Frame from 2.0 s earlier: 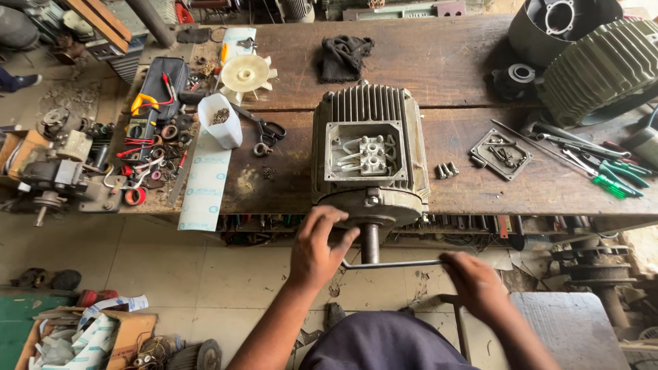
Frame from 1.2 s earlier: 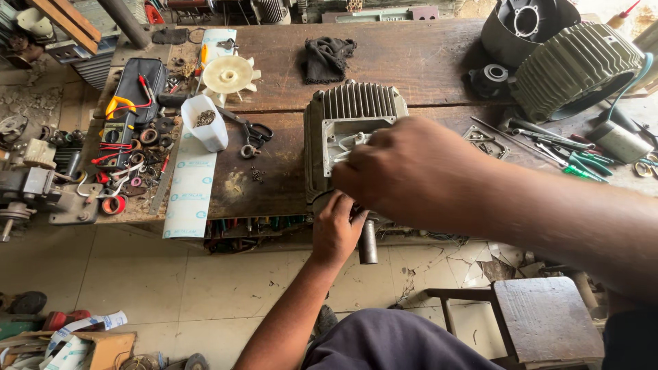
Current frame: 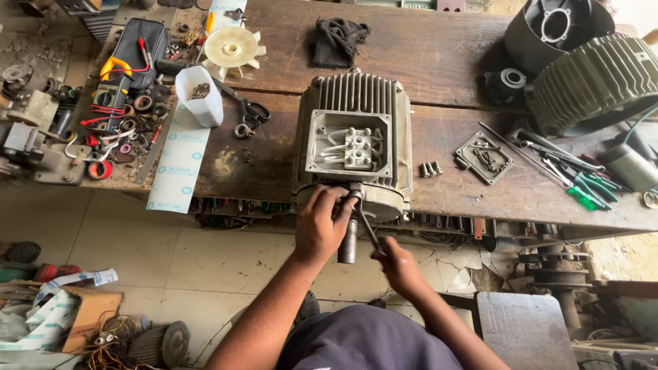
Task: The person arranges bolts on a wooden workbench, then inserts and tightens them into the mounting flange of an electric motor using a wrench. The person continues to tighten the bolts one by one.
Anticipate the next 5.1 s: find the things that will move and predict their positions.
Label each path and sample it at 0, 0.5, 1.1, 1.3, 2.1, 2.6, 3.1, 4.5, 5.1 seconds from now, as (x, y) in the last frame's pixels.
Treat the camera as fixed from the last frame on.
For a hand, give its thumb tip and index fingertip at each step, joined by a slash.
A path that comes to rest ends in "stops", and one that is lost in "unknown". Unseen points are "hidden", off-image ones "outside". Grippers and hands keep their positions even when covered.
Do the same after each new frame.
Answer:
long metal socket wrench: (368, 228) (422, 230) hidden hidden (376, 259) (417, 207) hidden (382, 240) (425, 221)
left hand: (354, 200)/(344, 194) (347, 221)/(341, 210) (354, 199)/(345, 187) (352, 204)/(343, 190) (338, 211)/(339, 203) (359, 224)/(360, 209) (349, 208)/(342, 198) (345, 226)/(341, 217) (393, 230)/(394, 225)
right hand: (380, 255)/(381, 246) (473, 244)/(480, 235) (232, 203)/(239, 189) (353, 206)/(344, 184) (407, 268)/(406, 256) (445, 225)/(451, 203) (301, 172)/(297, 155) (412, 254)/(408, 242) (461, 243)/(464, 228)

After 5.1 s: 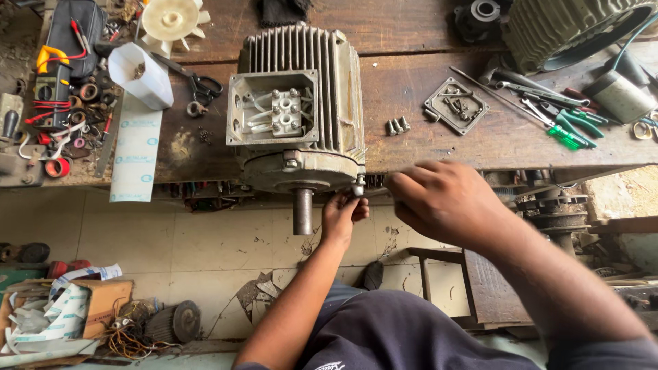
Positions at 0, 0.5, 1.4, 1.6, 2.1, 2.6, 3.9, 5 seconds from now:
long metal socket wrench: (378, 183) (380, 183) (383, 183) (420, 195) (372, 211) (394, 196) (361, 191) hidden
left hand: (358, 195)/(360, 190) (362, 184)/(370, 178) (361, 187)/(364, 183) (360, 190)/(365, 189) (351, 206)/(357, 205) (369, 195)/(371, 191) (358, 193)/(369, 195) (350, 190)/(351, 180)
right hand: (399, 204)/(400, 188) (315, 201)/(320, 190) (403, 196)/(390, 180) (460, 205)/(458, 192) (380, 218)/(381, 209) (408, 214)/(404, 196) (354, 210)/(355, 206) (296, 200)/(283, 186)

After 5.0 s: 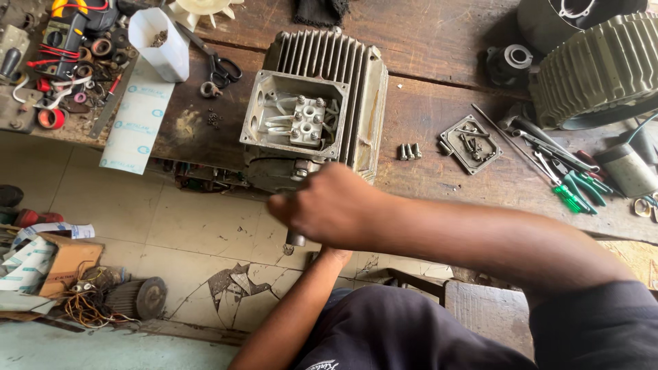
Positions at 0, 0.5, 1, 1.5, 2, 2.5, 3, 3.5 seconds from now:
long metal socket wrench: hidden (409, 209) (364, 207) (425, 242) (428, 225) (430, 207) (357, 210) (426, 227)
left hand: (350, 207)/(353, 196) (364, 208)/(373, 203) (361, 212)/(365, 213) (362, 223)/(367, 214) (354, 204)/(361, 192) (367, 207)/(374, 204) (354, 216)/(358, 216) (363, 224)/(367, 222)
right hand: (299, 213)/(289, 196) (425, 224)/(426, 209) (330, 220)/(326, 211) (464, 259)/(464, 246) (284, 211)/(271, 198) (466, 218)/(469, 210) (319, 227)/(320, 218) (469, 233)/(466, 224)

